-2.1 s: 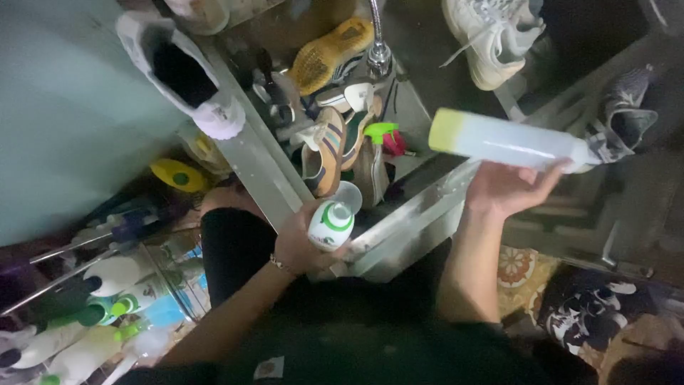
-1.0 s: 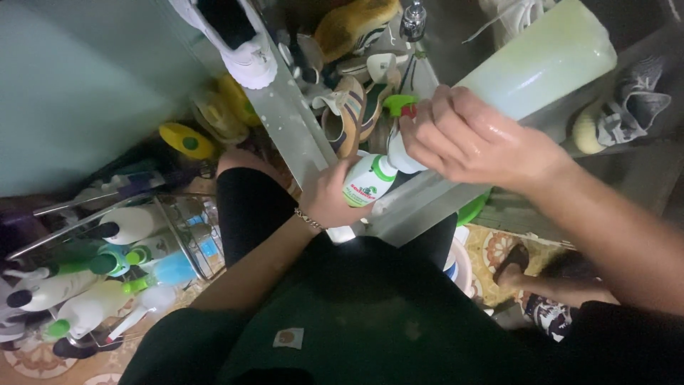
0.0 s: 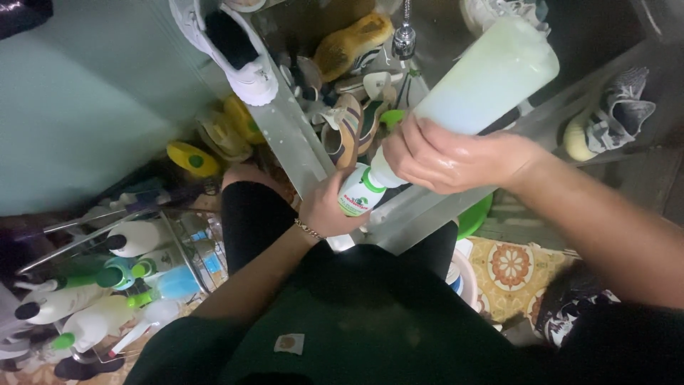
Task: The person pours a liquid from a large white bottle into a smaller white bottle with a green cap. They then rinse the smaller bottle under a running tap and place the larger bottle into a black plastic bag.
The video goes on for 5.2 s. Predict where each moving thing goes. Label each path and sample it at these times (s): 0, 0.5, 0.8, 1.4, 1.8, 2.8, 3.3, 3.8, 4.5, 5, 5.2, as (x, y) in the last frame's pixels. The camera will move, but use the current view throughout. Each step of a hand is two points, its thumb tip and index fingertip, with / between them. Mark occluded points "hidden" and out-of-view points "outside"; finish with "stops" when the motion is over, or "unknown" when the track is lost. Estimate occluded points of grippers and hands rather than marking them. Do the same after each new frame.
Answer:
translucent squeeze bottle with nozzle: (476, 96) (512, 89) (515, 91) (514, 96) (496, 110) (454, 145) (462, 119) (453, 109) (418, 133) stops
white bottle with green label: (360, 192) (365, 192) (361, 190) (362, 190) (359, 190) (323, 189) stops
white bottle with green label: (160, 261) (160, 261) (160, 261) (160, 261) (160, 261) (160, 261) (160, 261) (165, 274) (180, 316) (366, 276) (376, 257)
green bottle cap: (140, 269) (140, 269) (140, 269) (140, 269) (140, 269) (140, 269) (140, 269) hidden hidden hidden (361, 271)
left hand: (373, 205)/(356, 171) (371, 205)/(359, 173) (370, 202)/(353, 169) (373, 213)/(353, 172) (372, 212)/(353, 169) (352, 196)/(307, 173) (321, 219)/(279, 179) (167, 262)/(148, 257) (186, 342)/(171, 319) (364, 285)/(355, 275) (386, 283)/(367, 256)
right hand: (401, 153)/(400, 138) (424, 122)/(452, 122) (431, 126)/(458, 122) (447, 111)/(455, 130) (460, 106)/(455, 115) (427, 155)/(423, 147) (442, 122)/(471, 109) (433, 113)/(449, 89) (450, 214)/(448, 204) (340, 293)/(352, 249) (368, 262)/(374, 234)

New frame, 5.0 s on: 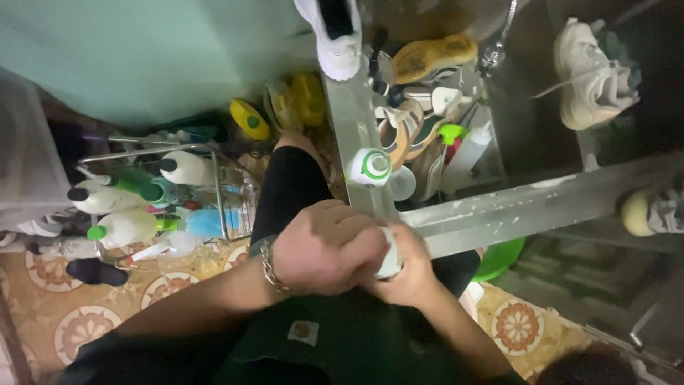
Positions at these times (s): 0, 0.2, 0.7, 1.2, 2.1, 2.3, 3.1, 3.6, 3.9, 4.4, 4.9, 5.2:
white bottle with green label: (369, 168) (369, 168) (369, 168) (369, 168) (376, 187) (386, 194) (409, 209) stops
white bottle with green label: (387, 255) (398, 247) (400, 273) (428, 237) (430, 241) (446, 232) (531, 209) (539, 211) (541, 212) (549, 212) stops
green bottle cap: hidden (392, 236) (387, 256) (319, 146) (356, 158) (366, 166) (383, 177) stops
left hand: (387, 254)/(382, 244) (408, 260)/(398, 230) (404, 282)/(436, 268) (364, 183)/(352, 139) (393, 202)/(379, 172) (397, 210)/(390, 179) (412, 236)/(404, 184) stops
right hand: (353, 269)/(378, 232) (388, 249)/(403, 225) (375, 272)/(387, 248) (392, 246)/(435, 217) (390, 257)/(426, 220) (410, 242)/(450, 219) (534, 203)/(551, 191) (552, 224)/(549, 201) (560, 222)/(549, 204) (568, 225)/(558, 204) (562, 225)/(559, 204) (536, 237)/(562, 203)

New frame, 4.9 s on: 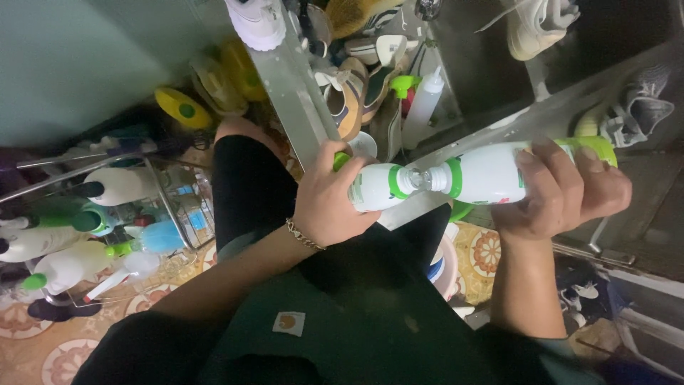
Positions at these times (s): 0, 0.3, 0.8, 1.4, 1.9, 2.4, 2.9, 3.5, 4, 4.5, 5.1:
white bottle with green label: (375, 187) (374, 187) (375, 186) (386, 177) (405, 158) (413, 145) (413, 143) (406, 144) stops
white bottle with green label: (515, 171) (518, 171) (519, 171) (528, 163) (553, 148) (550, 135) (548, 133) (547, 131) (545, 131) (552, 131) (544, 124)
green bottle cap: (341, 160) (340, 161) (341, 161) (353, 150) (372, 130) (384, 117) (385, 114) (379, 117) stops
left hand: (381, 212)/(366, 161) (382, 212)/(366, 161) (381, 211)/(367, 161) (393, 200)/(379, 151) (411, 179)/(399, 133) (420, 168)/(408, 120) (417, 166)/(409, 120) (412, 168)/(403, 122) stops
right hand: (529, 184)/(523, 160) (505, 202)/(526, 159) (536, 170)/(523, 160) (546, 160)/(532, 152) (569, 142)/(557, 136) (562, 139)/(555, 123) (560, 134)/(551, 124) (555, 120)/(548, 118) (555, 119)/(540, 116) (546, 115)/(539, 117) (544, 107)/(536, 109)

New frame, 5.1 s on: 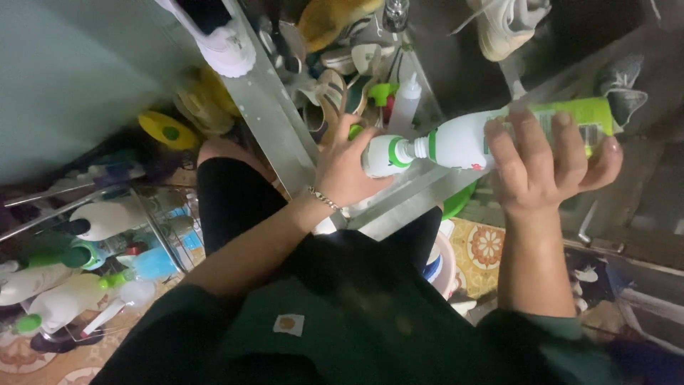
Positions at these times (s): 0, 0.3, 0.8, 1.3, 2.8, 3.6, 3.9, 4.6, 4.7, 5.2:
white bottle with green label: (386, 156) (348, 150) (312, 150) (314, 150) (316, 128) stops
white bottle with green label: (511, 134) (472, 105) outside outside (385, 74) stops
green bottle cap: (356, 132) (316, 128) (286, 128) (286, 129) hidden hidden hidden hidden hidden hidden
left hand: (396, 180)/(379, 136) (373, 159)/(347, 130) (342, 161)/(316, 134) (340, 158)/(315, 129) (334, 127)/(317, 117) (337, 137)/(317, 123) (339, 141)/(318, 127) (340, 143)/(313, 115) stops
right hand: (510, 117)/(502, 121) (442, 114)/(492, 81) (400, 6)/outside outside (372, 80)/(385, 67) stops

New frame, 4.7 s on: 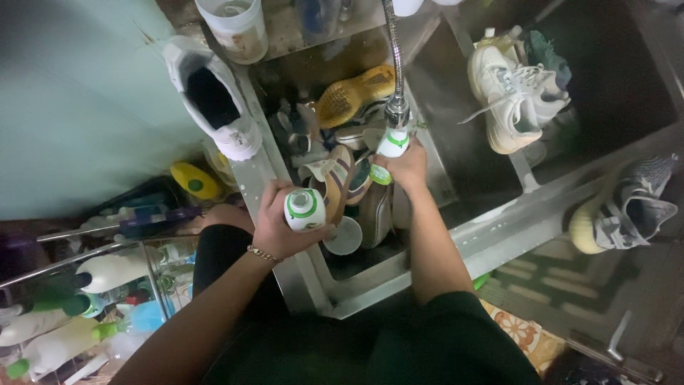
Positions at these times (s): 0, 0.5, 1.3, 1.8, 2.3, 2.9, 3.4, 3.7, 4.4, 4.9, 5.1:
white bottle with green label: (305, 210) (304, 210) (305, 209) (306, 209) (315, 210) (329, 215) (336, 213) stops
white bottle with green label: (390, 153) (390, 152) (391, 151) (384, 167) (403, 191) (408, 211) (407, 209) (413, 206) (413, 201) stops
left hand: (328, 223)/(305, 198) (329, 222)/(305, 201) (327, 220)/(303, 196) (330, 223)/(305, 196) (330, 215)/(310, 203) (340, 234)/(322, 200) (345, 234)/(324, 196) (347, 234)/(326, 195) (349, 234)/(330, 193) (346, 237)/(328, 197) (345, 238)/(327, 200)
right hand: (373, 156)/(395, 146) (376, 155)/(394, 147) (379, 156)/(396, 144) (367, 174)/(384, 160) (377, 201)/(403, 189) (393, 217)/(423, 202) (399, 199)/(412, 185) (405, 196)/(406, 180) (413, 194)/(391, 177) (414, 194)/(385, 173) (427, 204)/(381, 170)

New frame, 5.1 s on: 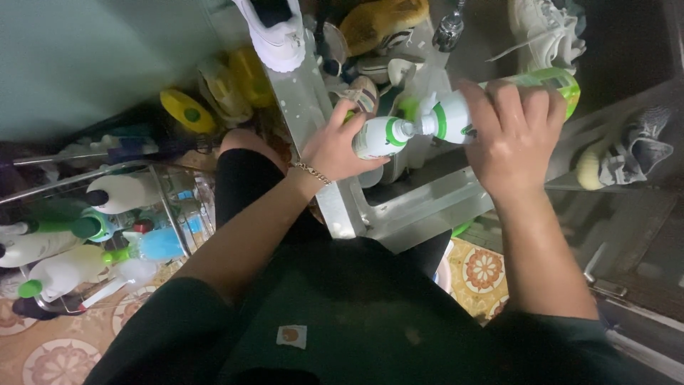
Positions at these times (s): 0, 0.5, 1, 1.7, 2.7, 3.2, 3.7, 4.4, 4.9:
white bottle with green label: (379, 138) (380, 138) (380, 138) (381, 139) (379, 138) (374, 142) (369, 152) (368, 138) (367, 137)
white bottle with green label: (495, 109) (502, 106) (510, 105) (516, 102) (507, 92) (508, 87) (414, 118) (422, 86) (420, 87)
right hand: (503, 116)/(465, 78) (515, 114)/(475, 75) (517, 106)/(478, 74) (503, 95)/(471, 75) (462, 92)/(445, 83) (505, 101)/(510, 55) (400, 117)/(432, 102) (403, 86)/(433, 75) (400, 88)/(430, 74)

